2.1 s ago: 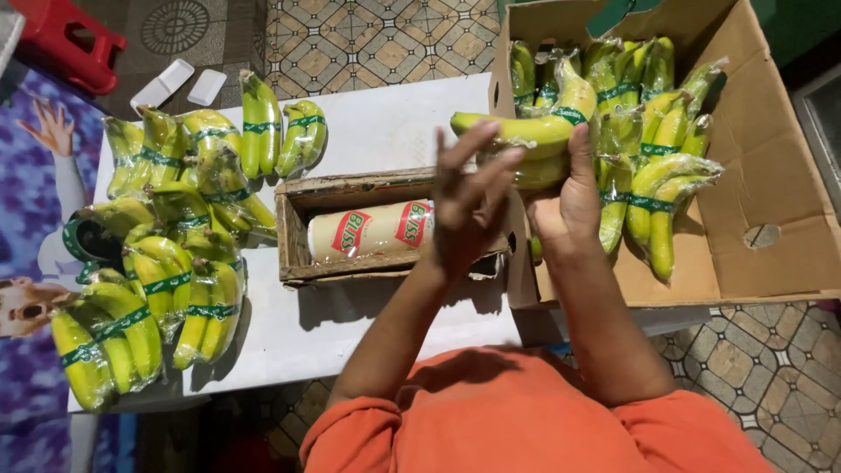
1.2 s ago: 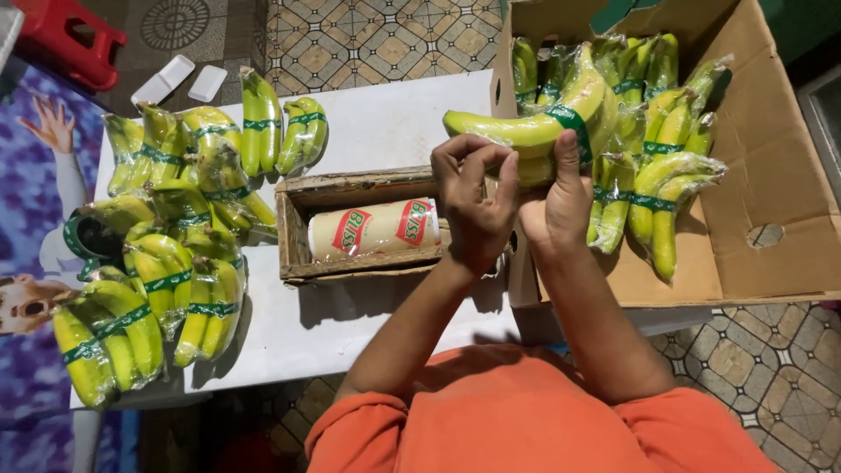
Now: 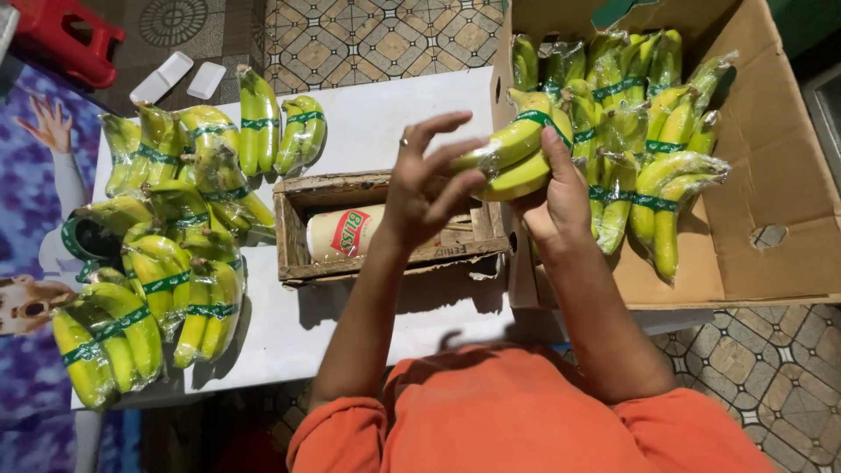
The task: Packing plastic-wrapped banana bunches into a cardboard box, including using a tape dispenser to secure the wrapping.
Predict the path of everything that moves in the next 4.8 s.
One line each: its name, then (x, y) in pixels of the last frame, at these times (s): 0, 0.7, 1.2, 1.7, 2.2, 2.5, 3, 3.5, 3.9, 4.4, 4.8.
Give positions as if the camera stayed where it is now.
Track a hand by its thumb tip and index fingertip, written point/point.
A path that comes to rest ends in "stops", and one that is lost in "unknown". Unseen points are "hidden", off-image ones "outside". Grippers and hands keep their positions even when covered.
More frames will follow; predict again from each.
wrapped yellow-green banana bunch with green tape: (523, 145) (531, 140) (591, 143) (757, 171) (733, 216) (718, 227) (713, 215) (733, 217) (724, 221) stops
left hand: (479, 176)/(484, 143) (512, 201)/(497, 160) (521, 182)/(542, 170) (723, 202)/(688, 163) (707, 237)/(692, 220) (692, 248)/(685, 235) (689, 231)/(667, 218) (692, 208)/(689, 203) (688, 199)/(683, 193) (435, 197)/(438, 184) (231, 299)/(169, 292)
right hand: (550, 140)/(532, 137) (569, 153)/(561, 132) (598, 167)/(620, 157) (764, 168)/(764, 154) (760, 202)/(765, 182) (745, 215)/(748, 201) (732, 194)/(739, 199) (748, 209)/(757, 193) (728, 187)/(756, 173) (440, 197)/(438, 177) (280, 305)/(278, 296)

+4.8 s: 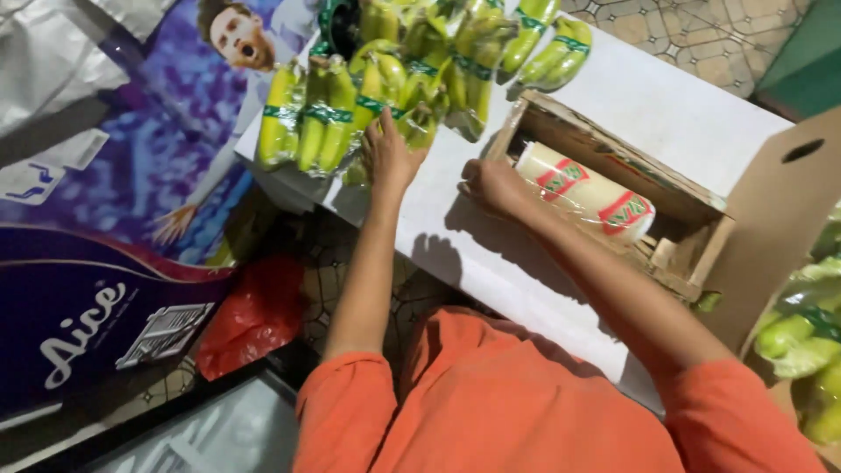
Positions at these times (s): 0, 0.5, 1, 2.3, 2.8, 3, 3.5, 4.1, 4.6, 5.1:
wrapped banana bunch with green tape: (410, 129) (404, 147) (486, 116) outside outside (831, 400) (808, 398) stops
left hand: (424, 151)/(387, 108) (416, 175)/(386, 125) (477, 126)/(450, 98) outside outside outside/(840, 362) (817, 397)/(804, 362) (802, 371)/(784, 347) (809, 291)/(809, 280) (517, 169)/(517, 151)
right hand: (465, 187)/(464, 178) (425, 193)/(429, 179) (498, 128)/(510, 98) outside outside (837, 401)/outside (824, 401)/(833, 395) (828, 408)/outside (825, 283)/outside (530, 180)/(531, 161)

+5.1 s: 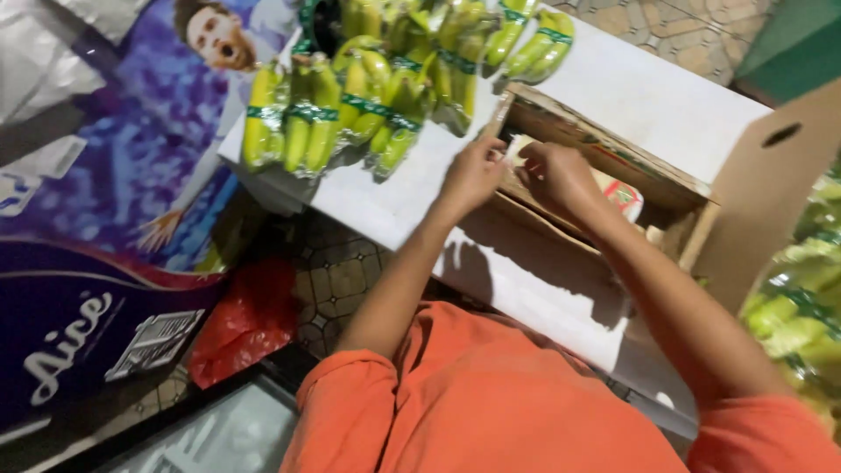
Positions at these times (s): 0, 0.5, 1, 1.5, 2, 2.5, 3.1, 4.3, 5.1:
wrapped pair of long green bananas: (319, 116) (322, 112) (323, 101) (521, 100) (703, 160) outside outside outside outside
left hand: (507, 165)/(506, 146) (341, 159)/(282, 121) (348, 152)/(295, 114) (489, 130)/(481, 106) (660, 217)/(676, 161) outside outside outside outside
right hand: (521, 175)/(520, 156) (388, 183)/(383, 177) (395, 167)/(393, 158) (528, 106)/(535, 81) (699, 162)/(686, 158) outside outside outside outside

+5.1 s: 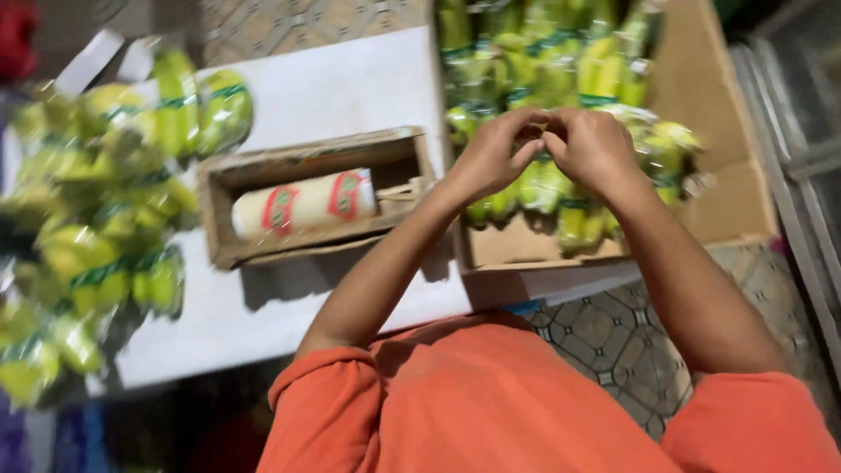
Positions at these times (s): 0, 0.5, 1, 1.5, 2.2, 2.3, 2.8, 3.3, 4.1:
wrapped green banana bunch with green tape: (24, 357) (24, 357) (24, 357) (35, 340) (23, 284) (36, 265) (242, 197) (412, 148) (553, 178)
left hand: (541, 143)/(549, 116) (243, 249)/(233, 233) (132, 342)/(88, 356) (94, 350)/(7, 361) (81, 316)/(6, 314) (117, 286)/(32, 270) (252, 223)/(216, 189) (434, 215)/(380, 128) (541, 162)/(545, 112)
right hand: (545, 134)/(549, 128) (268, 242)/(272, 237) (192, 309)/(191, 307) (165, 333)/(166, 328) (44, 309)/(47, 270) (49, 273)/(44, 238) (224, 185)/(224, 162) (416, 142)/(418, 111) (559, 184)/(557, 158)

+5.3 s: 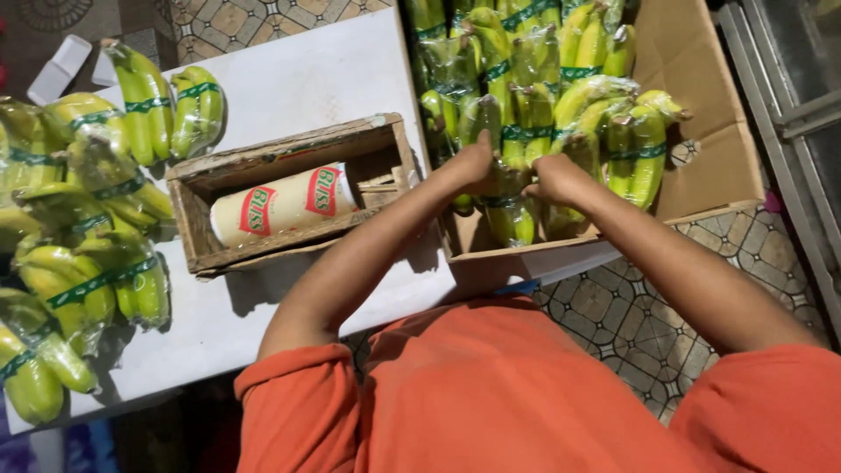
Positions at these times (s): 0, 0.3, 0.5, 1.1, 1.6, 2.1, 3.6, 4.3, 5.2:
wrapped pair of yellow-green bananas: (26, 374) (26, 374) (26, 374) (26, 374) (26, 349) (16, 352) (464, 118) (495, 188) (483, 198)
left hand: (487, 165)/(482, 130) (494, 182)/(491, 132) (398, 185)/(400, 141) (140, 322)/(100, 306) (80, 357)/(13, 381) (75, 354)/(46, 376) (436, 221)/(418, 137) (483, 188)/(483, 153) (471, 172)/(478, 166)
right hand: (522, 196)/(535, 186) (484, 164)/(501, 173) (384, 171)/(391, 166) (138, 319)/(144, 308) (121, 364)/(124, 354) (109, 357)/(113, 348) (473, 112)/(484, 91) (492, 204)/(487, 160) (493, 201)/(495, 174)

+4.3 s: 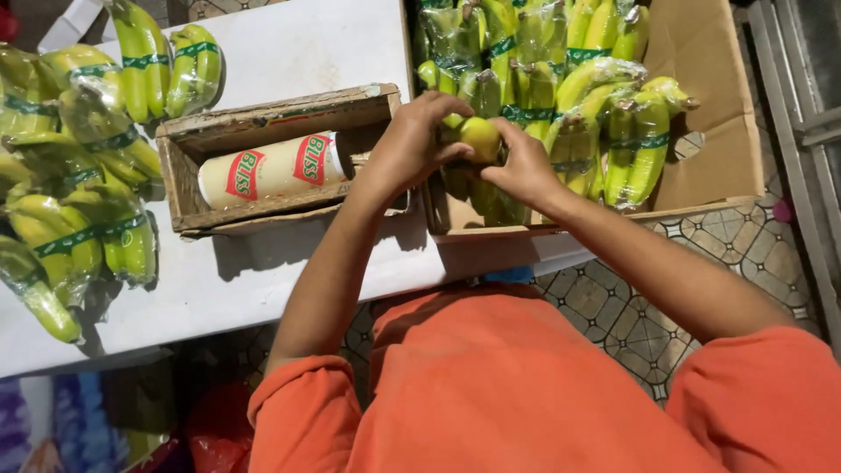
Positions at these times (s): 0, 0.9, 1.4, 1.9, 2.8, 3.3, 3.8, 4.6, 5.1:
wrapped curved green bananas with green tape: (33, 289) (33, 289) (33, 289) (33, 289) outside (95, 149) (303, 36) outside outside
left hand: (472, 154)/(473, 115) (466, 143)/(473, 136) (346, 157)/(347, 127) (81, 248)/(27, 232) (60, 304)/(10, 283) (137, 244)/(111, 192) (316, 164)/(280, 75) outside outside
right hand: (482, 175)/(480, 127) (485, 173)/(490, 146) (342, 146)/(341, 141) (182, 229)/(184, 228) (128, 249)/(129, 243) (127, 164)/(128, 126) (276, 86)/(349, 6) unknown

